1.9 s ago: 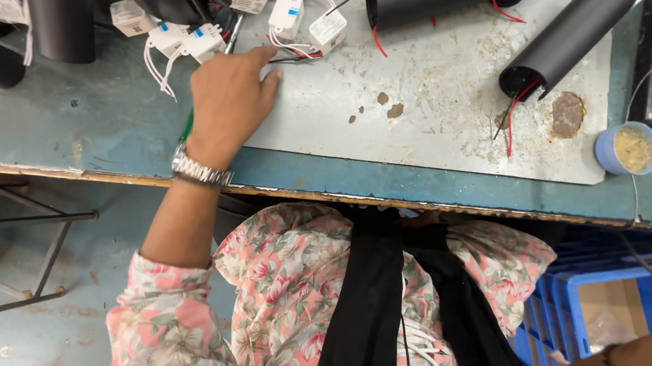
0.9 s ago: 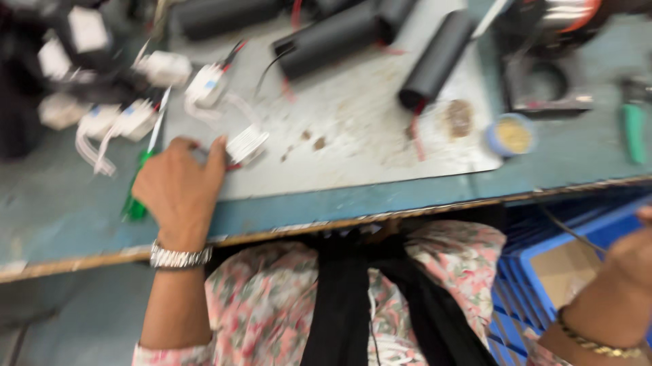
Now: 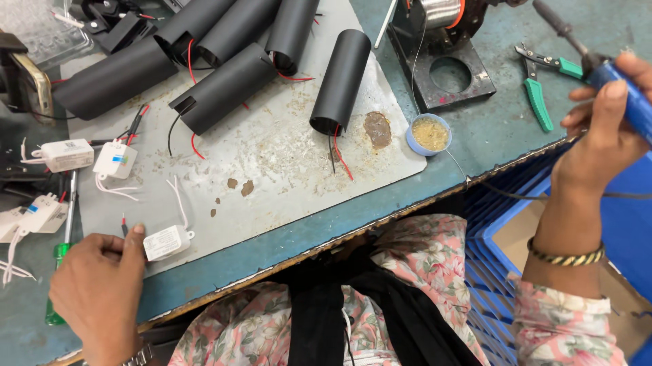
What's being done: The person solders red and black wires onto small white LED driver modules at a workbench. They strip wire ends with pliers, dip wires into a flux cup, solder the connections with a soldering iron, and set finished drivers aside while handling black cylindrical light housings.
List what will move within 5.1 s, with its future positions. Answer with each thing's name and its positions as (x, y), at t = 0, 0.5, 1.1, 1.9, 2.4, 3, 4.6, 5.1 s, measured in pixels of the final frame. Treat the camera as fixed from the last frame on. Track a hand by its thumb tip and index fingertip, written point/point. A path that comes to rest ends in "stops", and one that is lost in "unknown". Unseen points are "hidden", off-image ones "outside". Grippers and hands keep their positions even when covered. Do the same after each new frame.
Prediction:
white LED driver module: (166, 243) (184, 234) (189, 240) (243, 236) hidden hidden (207, 242) (220, 232)
blue soldering iron: (611, 81) (524, 47) hidden hidden (536, 32) stops
green-handled wire stripper pliers: (544, 79) (544, 79) (544, 79) (544, 79) (544, 79) (544, 79) (539, 72) (567, 198)
left hand: (141, 231)/(124, 257) (144, 230)/(138, 232) (174, 221)/(172, 222) (263, 230)/(248, 210) (290, 244)/(288, 238) (299, 259)/(295, 252) (278, 253)/(278, 253) (289, 249)/(289, 245)
right hand: (613, 93)/(614, 75) (545, 40)/(531, 33) (420, 185)/(413, 158) (299, 208)/(294, 197) (314, 233)/(312, 227) (315, 246)/(316, 241) (520, 88)/(557, 41) (603, 235)/(593, 169)

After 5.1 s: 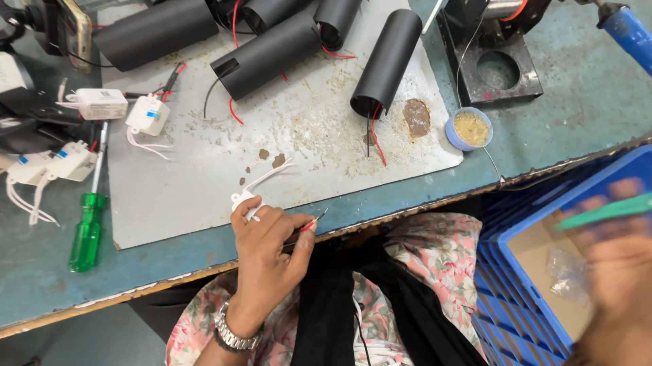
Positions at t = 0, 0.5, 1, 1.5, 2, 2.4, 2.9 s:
white LED driver module: (246, 203) (263, 207) stops
green-handled wire stripper pliers: (606, 211) (362, 259) (352, 259) stops
left hand: (310, 229)/(311, 225) (325, 236)/(324, 238) (324, 240)/(324, 240) (321, 241)/(324, 242) (317, 243)/(321, 241) (314, 245)/(318, 241) (320, 242)/(321, 240)
right hand: (636, 254)/(634, 186) (385, 298)/(343, 242) (378, 301)/(332, 241) (376, 299)/(329, 242) (371, 300)/(326, 243) (367, 303)/(321, 245) (370, 299)/(328, 242)

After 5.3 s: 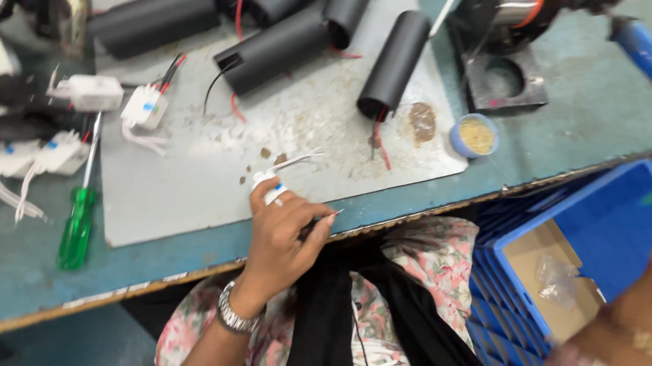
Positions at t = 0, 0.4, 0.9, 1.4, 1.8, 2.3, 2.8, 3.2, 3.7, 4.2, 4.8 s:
white LED driver module: (269, 187) (272, 193) (274, 197) (272, 196) (274, 197) (265, 196) (278, 170) (296, 157) stops
green-handled wire stripper pliers: hidden (384, 259) (365, 253) (366, 251) (413, 263) outside (608, 91) stops
left hand: (329, 219)/(328, 219) (333, 225)/(332, 222) (334, 232)/(332, 229) (334, 230)/(333, 227) (337, 233)/(334, 227) (307, 231)/(311, 218) (314, 211)/(313, 206) (324, 205)/(321, 194) outside outside (311, 219)/(308, 199)
right hand: (639, 209)/outside (397, 301)/(365, 240) (377, 293)/(352, 234) (378, 290)/(354, 234) (429, 299)/(402, 240) (635, 85)/outside unknown

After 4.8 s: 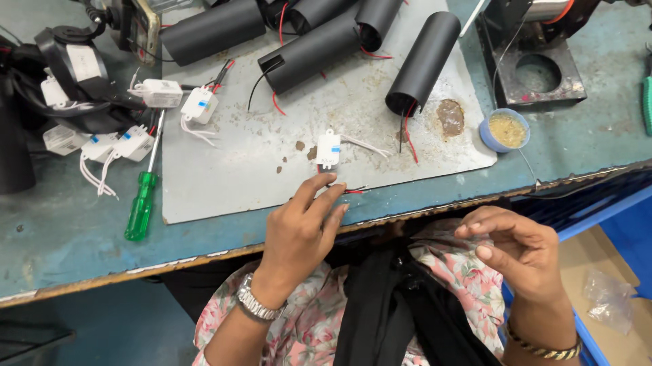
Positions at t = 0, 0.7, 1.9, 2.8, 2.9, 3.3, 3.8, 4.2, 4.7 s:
white LED driver module: (328, 149) (319, 155) (335, 154) (335, 156) (335, 156) (335, 161) (293, 156) (303, 154) (321, 149)
small blue flux cup: (504, 130) (504, 130) (385, 192) (384, 194) (390, 192) (509, 147) (526, 133) stops
black cylindrical light housing: (424, 63) (424, 63) (424, 63) (424, 63) (424, 63) (424, 63) (424, 63) (425, 67) (422, 80)
left hand: (343, 207)/(340, 188) (334, 194)/(330, 188) (361, 205)/(353, 195) (360, 205)/(353, 195) (359, 205)/(353, 195) (354, 202)/(351, 194) (336, 179)/(334, 180) (343, 192)/(340, 188) (363, 201)/(356, 193)
right hand: (480, 250)/(477, 230) (499, 166)/(553, 115) (391, 212)/(407, 164) (388, 214)/(400, 165) (392, 213)/(409, 161) (486, 174)/(562, 114) (434, 152)/(423, 138) (414, 148)/(395, 138) (403, 170)/(370, 147)

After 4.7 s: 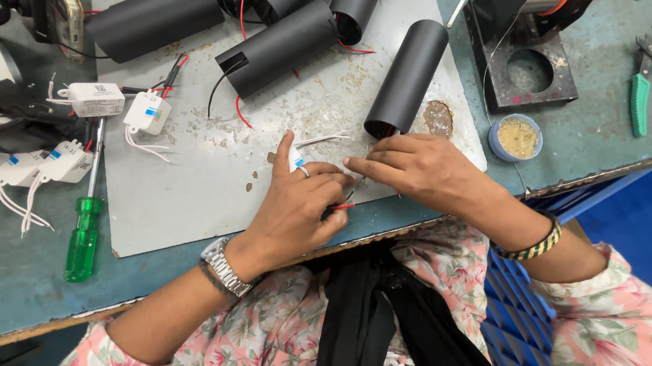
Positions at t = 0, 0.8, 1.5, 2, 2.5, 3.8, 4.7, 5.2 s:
white LED driver module: (295, 161) (305, 141) (302, 141) (301, 140) (303, 141) (307, 143) (318, 140) (320, 142)
blue soldering iron: hidden hidden hidden hidden hidden outside (617, 178) (485, 136)
black cylindrical light housing: (406, 79) (415, 82) (420, 84) stops
left hand: (344, 213)/(336, 206) (340, 202)/(344, 191) (339, 204)/(342, 195) (339, 203)/(336, 196) (340, 205)/(335, 199) (342, 203)/(336, 197) (352, 201)/(356, 184) (356, 200)/(367, 179)
right hand: (386, 178)/(350, 156) (389, 176)/(341, 158) (474, 183)/(515, 145) (511, 202)/(577, 173) (548, 188)/(583, 160) outside (606, 159)/(580, 162) (441, 130)/(444, 127)

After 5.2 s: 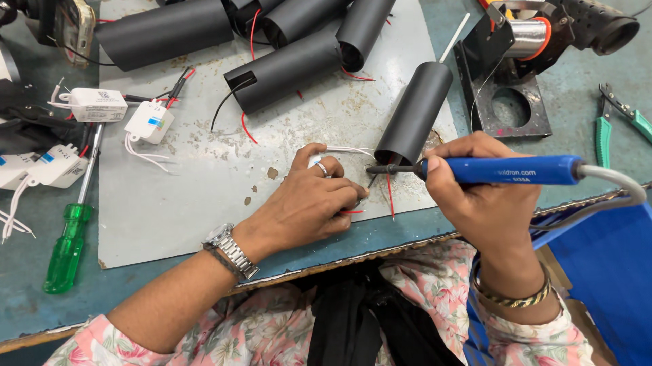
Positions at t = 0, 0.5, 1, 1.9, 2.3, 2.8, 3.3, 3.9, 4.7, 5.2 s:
blue soldering iron: (479, 170) (468, 163) (467, 151) (481, 142) (475, 150) (472, 149) (471, 143) (549, 213) (495, 235) (488, 236)
left hand: (348, 219)/(360, 200) (348, 217)/(359, 200) (347, 217)/(359, 201) (348, 218)/(361, 199) (350, 217)/(361, 200) (349, 216)/(361, 200) (348, 217)/(360, 200) (350, 214)/(361, 199) (347, 222)/(357, 201) (343, 223)/(347, 208)
right hand: (434, 159)/(436, 156) (425, 153)/(428, 152) (423, 143)/(428, 148) (435, 137)/(435, 138) (428, 145)/(433, 146) (428, 143)/(431, 146) (431, 139)/(432, 141) (541, 197)/(524, 202) (474, 220)/(472, 217) (467, 219)/(464, 215)

